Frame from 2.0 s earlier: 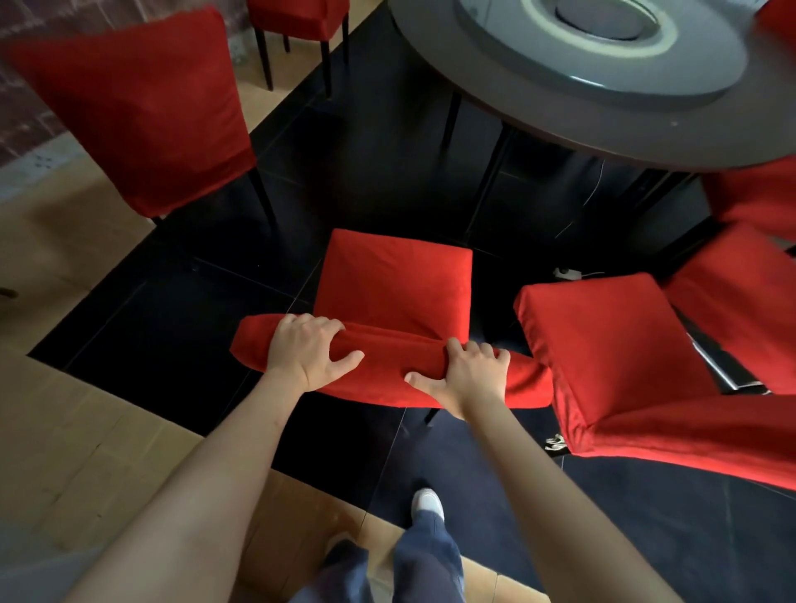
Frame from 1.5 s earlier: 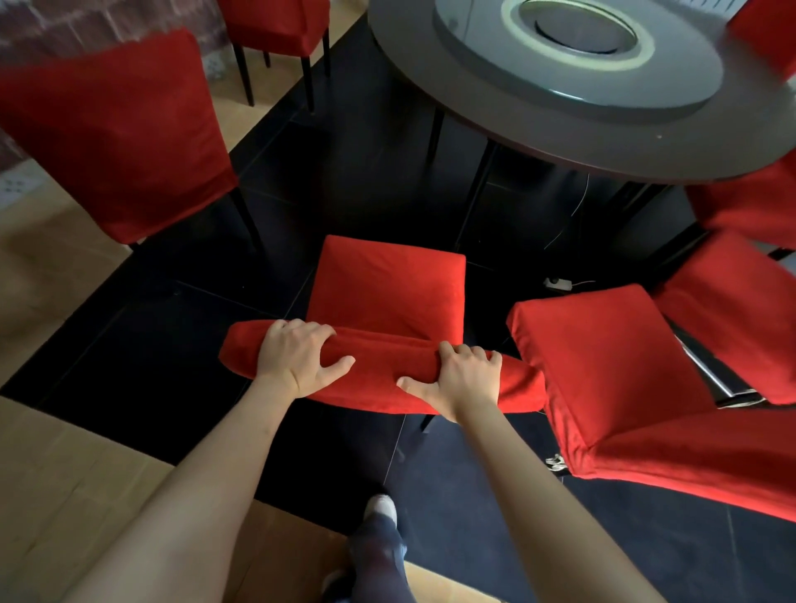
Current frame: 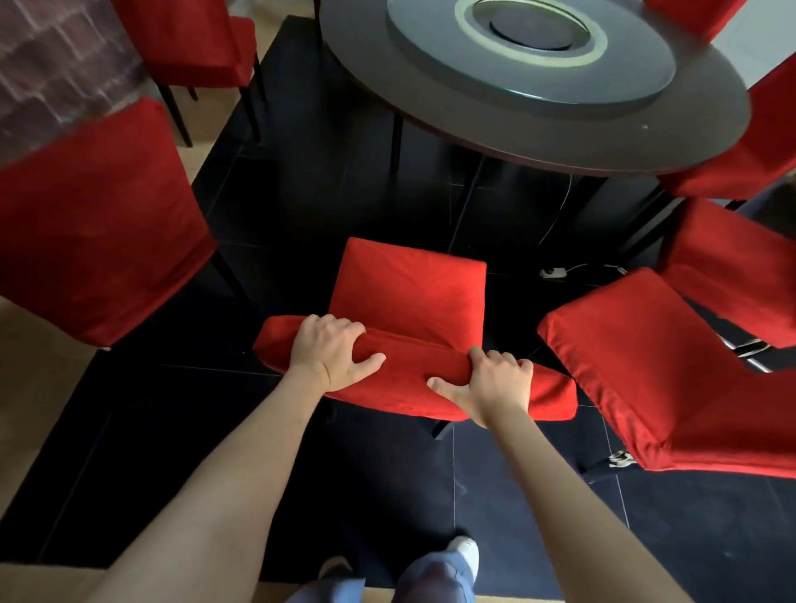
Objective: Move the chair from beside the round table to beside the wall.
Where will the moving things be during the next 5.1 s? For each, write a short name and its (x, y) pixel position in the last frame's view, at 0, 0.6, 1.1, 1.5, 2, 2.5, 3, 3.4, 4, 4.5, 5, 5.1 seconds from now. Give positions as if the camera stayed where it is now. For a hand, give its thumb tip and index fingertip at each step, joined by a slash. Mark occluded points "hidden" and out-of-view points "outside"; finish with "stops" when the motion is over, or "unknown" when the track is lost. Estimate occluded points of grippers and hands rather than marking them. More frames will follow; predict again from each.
red covered dining chair: (408, 328) (408, 309) (409, 315) (365, 295) stops
red covered dining chair: (99, 224) (99, 224) (99, 224) (99, 224) (99, 224) (99, 224) (76, 209) (82, 217) (82, 220) (81, 233) (95, 248) (97, 249)
left hand: (381, 353)/(356, 334) (373, 310)/(351, 295) (373, 311)/(348, 293) (299, 295)/(266, 263) (137, 292)/(81, 265) outside (0, 169)/outside (20, 170)/outside (19, 179)/outside outside outside outside
right hand: (429, 378)/(473, 366) (416, 335)/(461, 335) (414, 334)/(458, 332) (386, 311)/(412, 282) (242, 259)/(269, 228) (84, 214)/(123, 190) (63, 147)/(87, 124) (66, 142)/(96, 132) (58, 143)/(111, 144) (33, 171)/(106, 174) (23, 210)/(105, 209) (21, 217)/(106, 215)

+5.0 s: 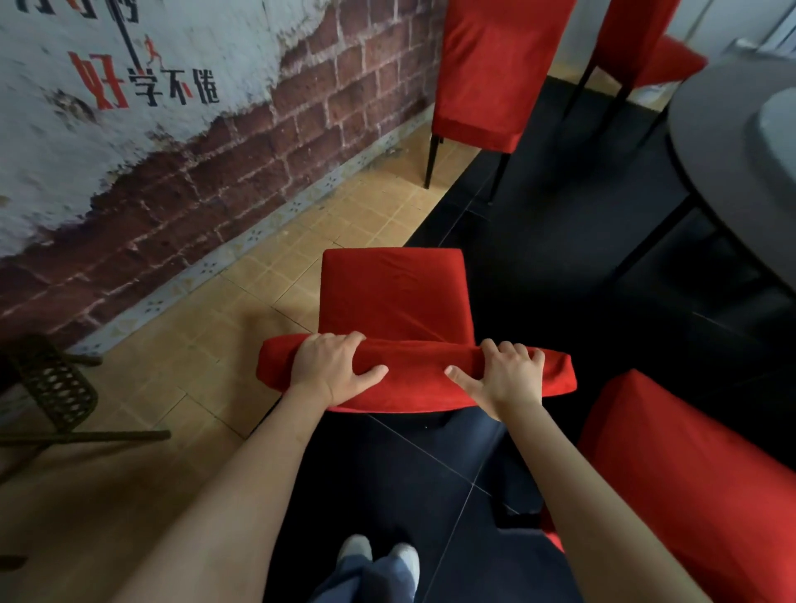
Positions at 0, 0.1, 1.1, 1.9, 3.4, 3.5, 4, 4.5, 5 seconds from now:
red covered dining chair: (403, 336) (405, 338) (409, 364) (374, 366) (411, 348) (422, 339) (447, 313) stops
left hand: (385, 361)/(359, 336) (381, 366)/(357, 338) (360, 390)/(351, 357) (281, 376)/(294, 344) (337, 320)/(343, 306) (354, 307)/(359, 295) (391, 268)/(388, 263) stops
right hand: (448, 363)/(486, 354) (447, 373)/(487, 364) (422, 417)/(473, 421) (337, 419)/(397, 435) (374, 380)/(421, 415) (391, 364)/(436, 401) (426, 324)/(461, 362) stops

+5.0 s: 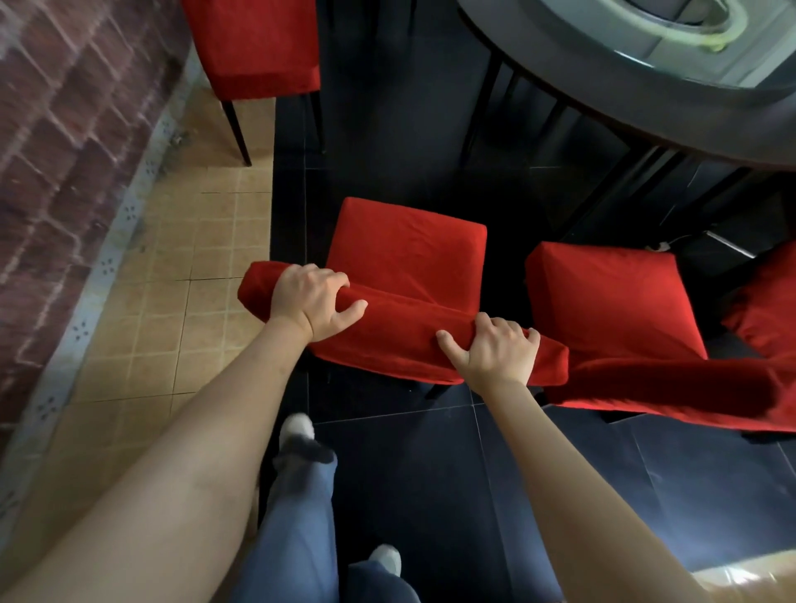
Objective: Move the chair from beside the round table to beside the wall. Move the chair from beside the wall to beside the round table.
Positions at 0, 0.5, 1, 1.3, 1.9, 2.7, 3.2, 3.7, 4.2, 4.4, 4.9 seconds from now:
red covered dining chair: (404, 296) (406, 255) (397, 190) (400, 165) (405, 147) (441, 257) stops
red covered dining chair: (259, 50) (259, 50) (259, 50) (259, 50) (259, 50) (259, 50) (259, 50) (259, 50) (267, 25) (270, 30) (272, 31)
left hand: (364, 298)/(339, 288) (364, 248)/(341, 240) (359, 179)/(342, 180) (366, 148)/(353, 152) (373, 133)/(359, 140) (245, 43)/(224, 17) outside outside outside outside outside
right hand: (440, 327)/(479, 341) (432, 281)/(469, 300) (414, 215)/(449, 244) (419, 183)/(452, 216) (422, 166)/(458, 196) (304, 50)/(329, 37) outside outside outside outside outside

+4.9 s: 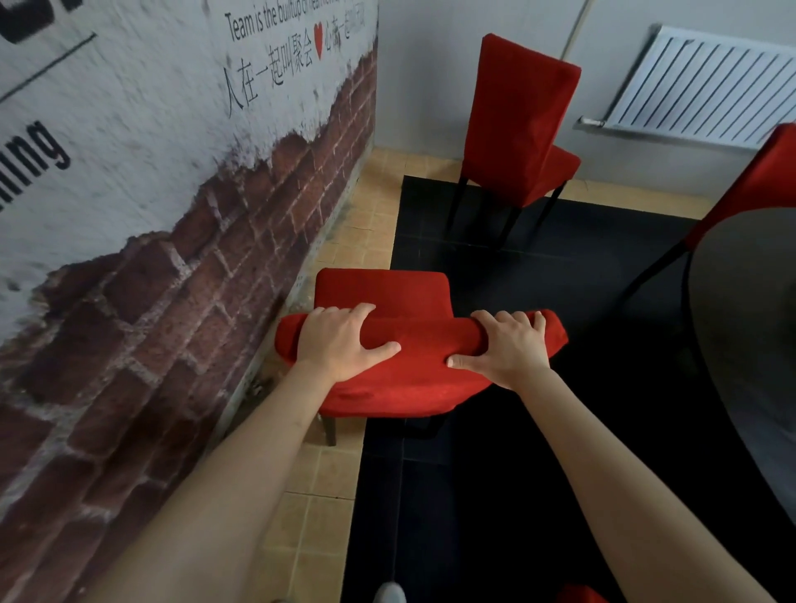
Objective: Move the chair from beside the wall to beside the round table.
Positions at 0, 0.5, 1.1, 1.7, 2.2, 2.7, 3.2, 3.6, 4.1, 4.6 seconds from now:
red covered dining chair: (408, 342) (410, 368) (399, 387) (380, 414) (393, 404) (429, 383) (463, 355) (449, 360) (423, 382) (431, 383)
left hand: (399, 341)/(368, 302) (376, 375)/(362, 326) (341, 395)/(341, 343) (298, 410)/(309, 364) (330, 376)/(334, 342) (392, 345)/(385, 319) (448, 316)/(432, 297) (423, 321)/(416, 302) (397, 313)/(390, 306) (411, 319)/(403, 313)
right hand: (444, 359)/(473, 317) (420, 401)/(470, 368) (381, 439)/(449, 418) (318, 470)/(407, 465) (354, 435)/(433, 433) (417, 396)/(481, 390) (471, 360)/(529, 367) (441, 369)/(498, 393) (381, 380)/(440, 416) (393, 387)/(463, 419)

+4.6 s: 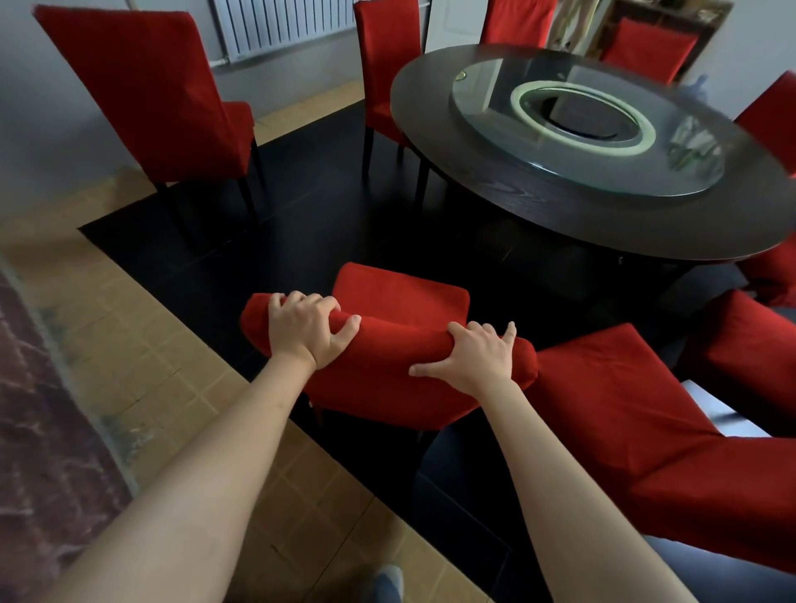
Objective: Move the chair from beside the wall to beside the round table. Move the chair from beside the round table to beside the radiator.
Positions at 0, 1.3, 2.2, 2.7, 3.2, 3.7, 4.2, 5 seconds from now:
red covered dining chair: (391, 346) (386, 297) (383, 277) (403, 250) (416, 237) (448, 305) stops
left hand: (355, 314)/(331, 320) (364, 269)/(348, 273) (367, 245)/(355, 250) (389, 217)/(377, 224) (397, 205)/(381, 213) (343, 182)/(328, 167) (210, 145)/(193, 134) (122, 58)/(107, 50)
right hand: (407, 366)/(447, 337) (399, 315)/(448, 319) (396, 292)/(446, 301) (415, 258)/(460, 271) (422, 243)/(466, 254) (381, 210)/(410, 192) (262, 144)/(288, 132) (159, 55)/(170, 36)

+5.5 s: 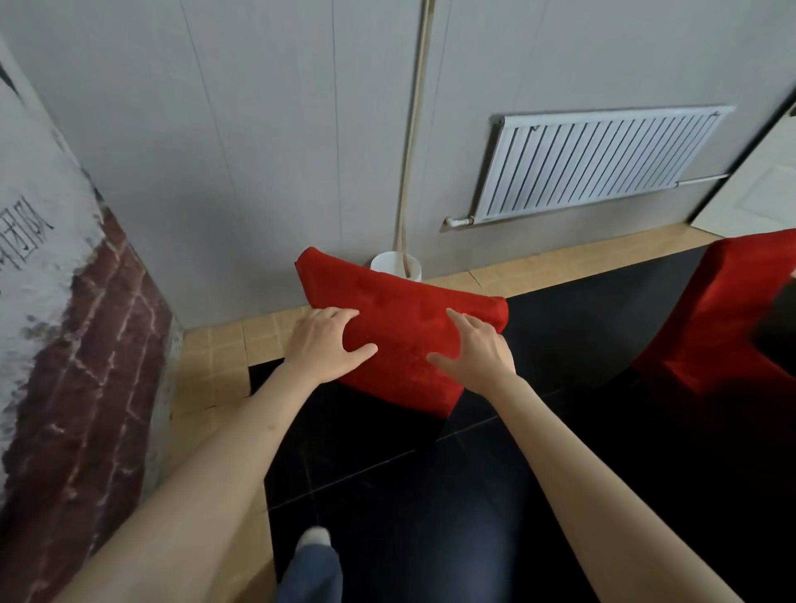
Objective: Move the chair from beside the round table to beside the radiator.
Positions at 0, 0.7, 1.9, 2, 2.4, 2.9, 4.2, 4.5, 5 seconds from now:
red covered dining chair: (398, 333) (406, 322) (394, 341) (391, 342) (390, 345) (382, 354) (380, 341) (376, 340) (357, 345)
left hand: (375, 344)/(355, 308) (386, 275)/(377, 260) (342, 298)/(346, 287) (338, 298)/(345, 284) (332, 299)/(341, 285) (314, 291)/(327, 283) (315, 262)/(334, 261) (311, 259)/(331, 259) (291, 251)/(317, 254)
right hand: (425, 351)/(450, 303) (414, 304)/(445, 276) (362, 332)/(409, 341) (357, 333)/(404, 344) (349, 336)/(394, 351) (318, 331)/(357, 356) (319, 302)/(349, 331) (311, 299)/(338, 328) (278, 287)/(296, 322)

